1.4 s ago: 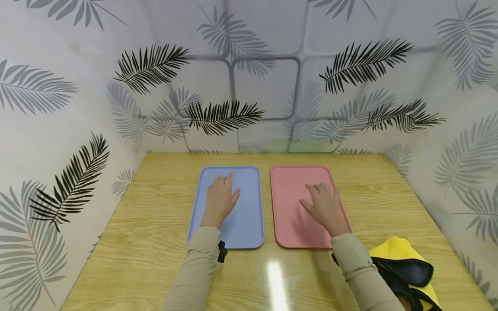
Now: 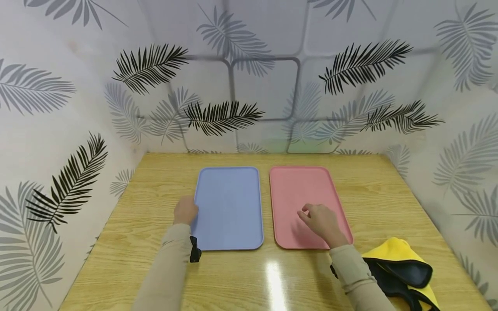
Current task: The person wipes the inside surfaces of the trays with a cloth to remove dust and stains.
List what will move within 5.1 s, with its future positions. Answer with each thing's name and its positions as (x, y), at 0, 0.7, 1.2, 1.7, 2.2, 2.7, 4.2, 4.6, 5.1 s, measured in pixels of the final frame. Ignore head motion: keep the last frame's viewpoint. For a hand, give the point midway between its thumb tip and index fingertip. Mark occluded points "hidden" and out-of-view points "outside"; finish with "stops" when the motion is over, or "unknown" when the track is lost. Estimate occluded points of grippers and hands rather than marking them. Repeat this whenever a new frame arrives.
blue plastic tray: (227, 206) (228, 207) (228, 208) (230, 213) (232, 213) (230, 208) (258, 211) (262, 215) (266, 216)
left hand: (200, 201) (198, 206) (199, 208) (203, 205) (205, 204) (201, 202) (226, 203) (230, 204) (234, 205)
right hand: (298, 208) (300, 210) (298, 212) (299, 214) (296, 216) (297, 217) (357, 214) (381, 237) (379, 240)

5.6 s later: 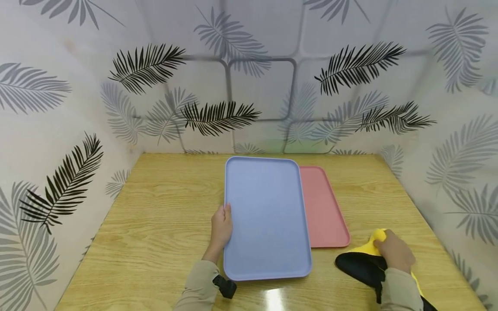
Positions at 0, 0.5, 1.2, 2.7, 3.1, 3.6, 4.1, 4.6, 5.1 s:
blue plastic tray: (266, 215) (268, 214) (273, 212) (283, 218) (283, 218) (279, 215) (273, 212) (272, 212) (277, 213)
yellow and black cloth: (383, 265) (340, 216) (283, 197) (265, 194) (268, 192) (283, 192) (301, 194) (301, 193) (289, 193)
left hand: (232, 205) (235, 204) (239, 203) (252, 208) (250, 205) (244, 205) stops
right hand: (371, 231) (337, 182) (276, 164) (256, 161) (261, 161) (276, 162) (295, 166) (295, 165) (280, 162)

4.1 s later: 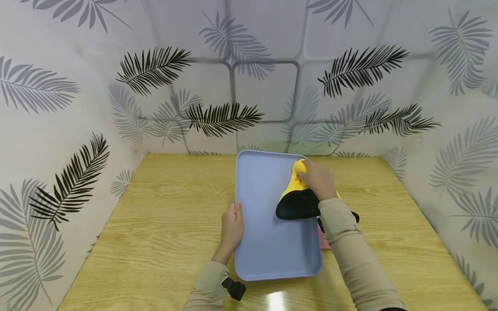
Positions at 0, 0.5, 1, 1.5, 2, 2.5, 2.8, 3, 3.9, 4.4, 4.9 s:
blue plastic tray: (275, 213) (275, 212) (280, 214) (284, 217) (285, 218) (281, 216) (279, 214) (278, 213) (271, 211) (273, 210) (276, 211)
yellow and black cloth: (304, 194) (304, 194) (291, 193) (272, 194) (268, 197) (277, 197) (287, 198) (292, 198) (305, 201) (292, 201) (273, 204)
right hand: (298, 167) (298, 166) (283, 163) (261, 165) (254, 168) (263, 169) (275, 170) (281, 170) (295, 172) (280, 172) (259, 174)

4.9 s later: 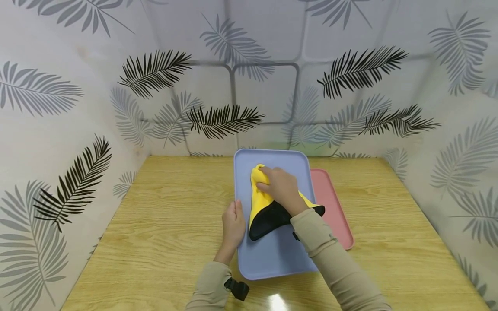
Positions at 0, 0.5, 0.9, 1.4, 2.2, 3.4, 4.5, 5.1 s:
yellow and black cloth: (273, 205) (263, 211) (265, 212) (275, 210) (299, 208) (293, 211) (263, 220) (273, 218)
right hand: (259, 175) (246, 181) (249, 182) (259, 180) (284, 180) (277, 182) (243, 190) (255, 189)

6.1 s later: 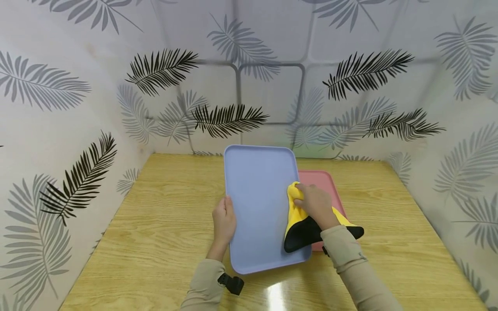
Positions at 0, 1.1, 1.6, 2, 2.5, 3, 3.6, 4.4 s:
blue plastic tray: (265, 206) (271, 207) (276, 209) (276, 208) (274, 208) (271, 209) (264, 207) (264, 206)
yellow and black cloth: (310, 220) (279, 226) (264, 230) (265, 229) (262, 231) (274, 230) (299, 228) (298, 229)
right hand: (292, 191) (262, 195) (247, 199) (247, 198) (246, 199) (257, 198) (283, 198) (280, 199)

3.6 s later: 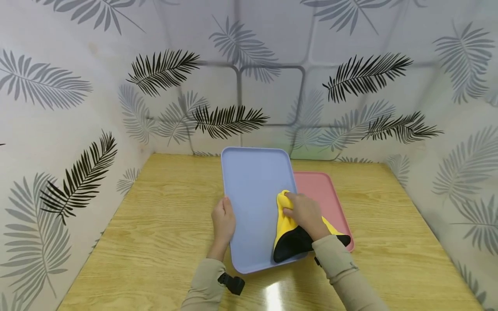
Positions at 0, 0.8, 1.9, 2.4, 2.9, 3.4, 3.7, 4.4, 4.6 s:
yellow and black cloth: (299, 229) (297, 229) (259, 243) (263, 243) (282, 240) (302, 238) (307, 237) (293, 243) (285, 245)
right hand: (282, 199) (280, 200) (242, 211) (246, 209) (265, 207) (285, 206) (290, 207) (275, 211) (265, 213)

